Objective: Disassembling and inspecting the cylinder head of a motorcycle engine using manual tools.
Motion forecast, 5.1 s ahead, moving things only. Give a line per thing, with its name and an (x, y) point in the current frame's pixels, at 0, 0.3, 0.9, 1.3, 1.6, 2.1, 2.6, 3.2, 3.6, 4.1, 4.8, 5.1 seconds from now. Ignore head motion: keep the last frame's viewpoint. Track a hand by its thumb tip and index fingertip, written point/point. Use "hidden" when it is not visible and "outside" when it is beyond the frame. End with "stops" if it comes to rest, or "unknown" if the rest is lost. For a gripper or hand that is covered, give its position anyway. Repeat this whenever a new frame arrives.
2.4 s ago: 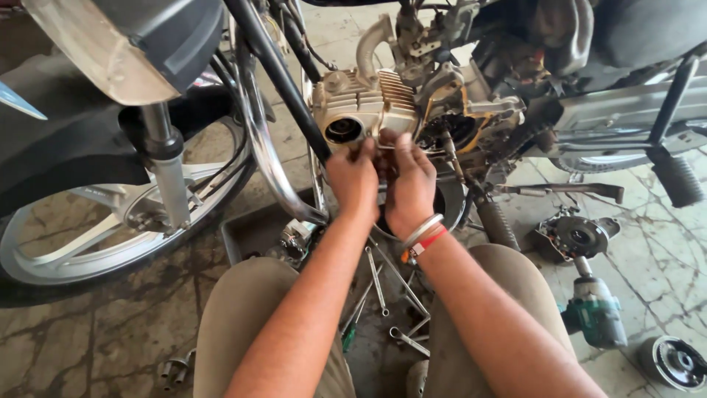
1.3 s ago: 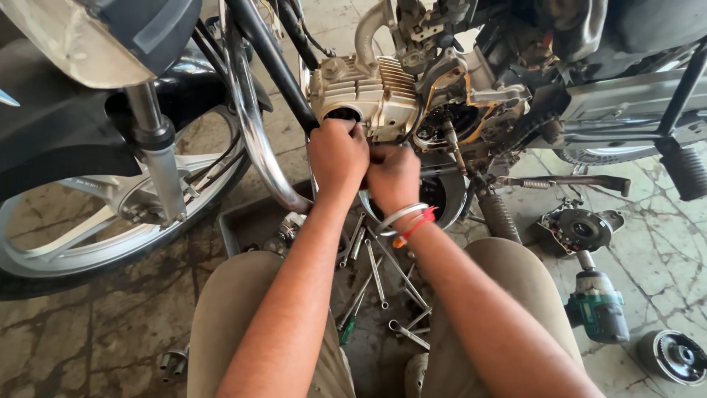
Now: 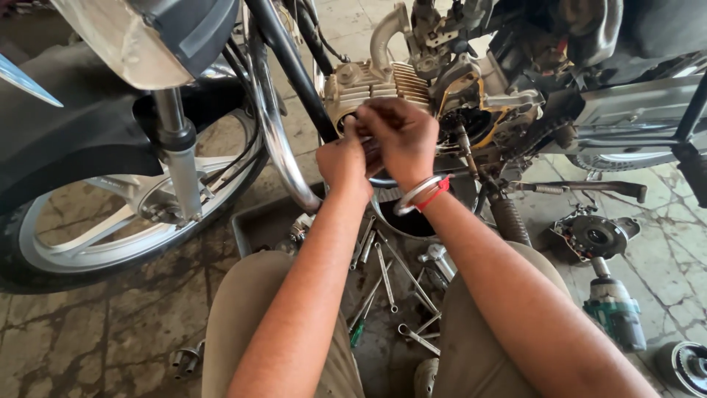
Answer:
L-shaped metal hex key: (366, 135) (376, 137) (373, 129) (374, 131) (379, 131) (373, 111) (381, 136) (382, 136) (380, 136) (373, 118) (388, 135) (382, 134)
left hand: (355, 117)/(368, 130) (361, 122)/(368, 133) (365, 122)/(365, 134) (366, 123)/(368, 130) (363, 122)/(363, 134) (366, 109)/(376, 138) (367, 114)/(371, 138) (369, 122)/(365, 134) stops
right hand: (370, 107)/(371, 105) (378, 137)/(386, 135) (371, 157)/(377, 157) (369, 158)/(377, 160) (379, 143)/(384, 134) (366, 91)/(379, 91) (379, 141)/(385, 140) (375, 152)/(379, 154) (377, 149)/(379, 152) (361, 91)/(372, 90) (378, 158)/(385, 156) (367, 159)/(378, 158)

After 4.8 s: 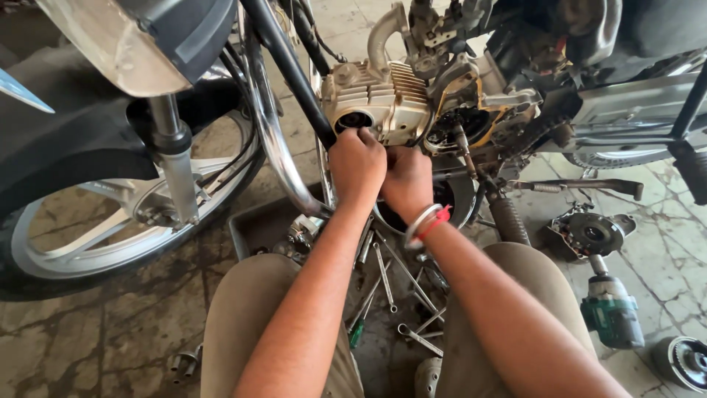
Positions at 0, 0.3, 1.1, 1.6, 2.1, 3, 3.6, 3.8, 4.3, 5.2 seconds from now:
L-shaped metal hex key: (382, 142) (376, 141) (375, 137) (376, 136) (375, 133) (425, 128) (432, 115) stops
left hand: (368, 130)/(372, 142) (363, 130)/(361, 138) (363, 125)/(361, 136) (364, 125)/(361, 131) (358, 125)/(361, 140) (378, 124)/(385, 140) (379, 122)/(381, 136) (380, 120)/(385, 138) (379, 121)/(382, 136) (378, 120)/(379, 134)
right hand: (372, 165)/(379, 163) (362, 166)/(372, 165) (365, 161)/(376, 165) (364, 166)/(376, 168) (370, 139)/(382, 143) (429, 59)/(426, 76) (443, 73)/(439, 89) stops

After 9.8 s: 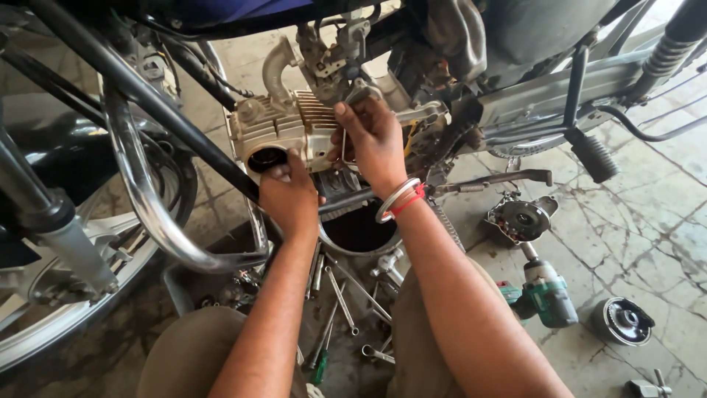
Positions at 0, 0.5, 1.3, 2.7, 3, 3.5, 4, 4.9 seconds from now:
L-shaped metal hex key: (344, 146) (345, 145) (342, 151) (344, 152) (344, 151) (352, 148) (335, 170) (330, 180)
left hand: (292, 149)/(298, 168) (294, 152)/(299, 168) (296, 151)/(300, 164) (297, 153)/(298, 167) (297, 153)/(298, 167) (282, 154)/(289, 165) (318, 166)/(327, 171) (319, 160)/(322, 170)
right hand: (340, 106)/(340, 116) (341, 106)/(341, 116) (337, 111)/(337, 121) (338, 112)/(338, 125) (339, 111)/(339, 125) (350, 110)/(348, 124) (329, 162)/(336, 157) (345, 170)/(341, 170)

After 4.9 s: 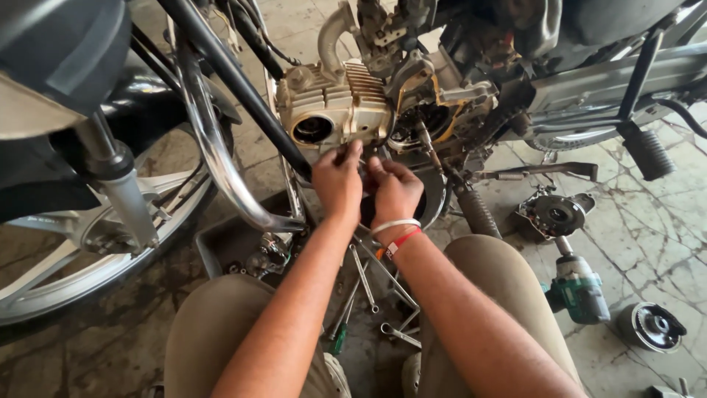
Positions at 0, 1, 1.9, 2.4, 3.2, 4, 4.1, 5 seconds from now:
L-shaped metal hex key: (363, 164) (362, 154) (371, 159) (367, 151) (369, 128) (354, 123) (358, 123) (400, 140)
left hand: (355, 143)/(356, 153) (360, 138)/(356, 145) (368, 137)/(362, 148) (364, 139)/(358, 153) (368, 140)/(372, 142) (375, 138)/(373, 139) (376, 137)/(373, 141) (372, 133)/(368, 139)
right hand: (379, 155)/(375, 155) (355, 162)/(351, 159) (365, 161)/(366, 167) (353, 166)/(357, 164) (371, 97)/(377, 99) (364, 89)/(376, 97) (366, 90)/(379, 100) (392, 125)/(400, 131)

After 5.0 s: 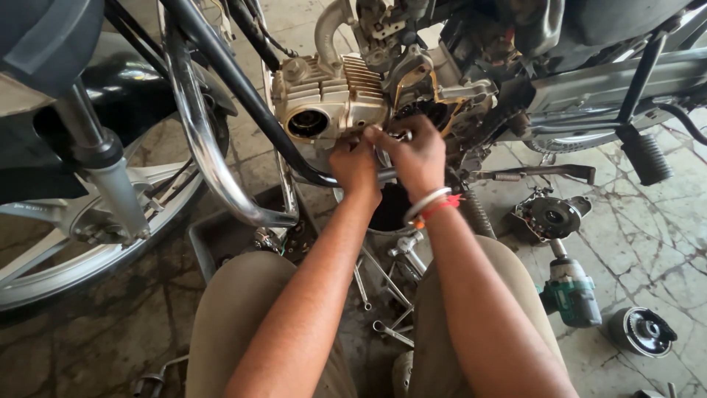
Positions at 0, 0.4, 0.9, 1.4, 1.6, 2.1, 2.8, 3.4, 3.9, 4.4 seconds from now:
L-shaped metal hex key: (398, 136) (404, 132) (405, 132) (403, 129) (404, 130) (403, 129) (402, 130) (427, 144) (437, 146) (437, 146)
right hand: (390, 121)/(398, 127) (391, 128)/(404, 129) (390, 128)/(405, 127) (390, 127)/(406, 128) (391, 127)/(406, 127) (390, 127)/(404, 126) (389, 127)/(403, 128) (423, 113)/(433, 130) (455, 106)/(463, 121) (460, 103)/(466, 119)

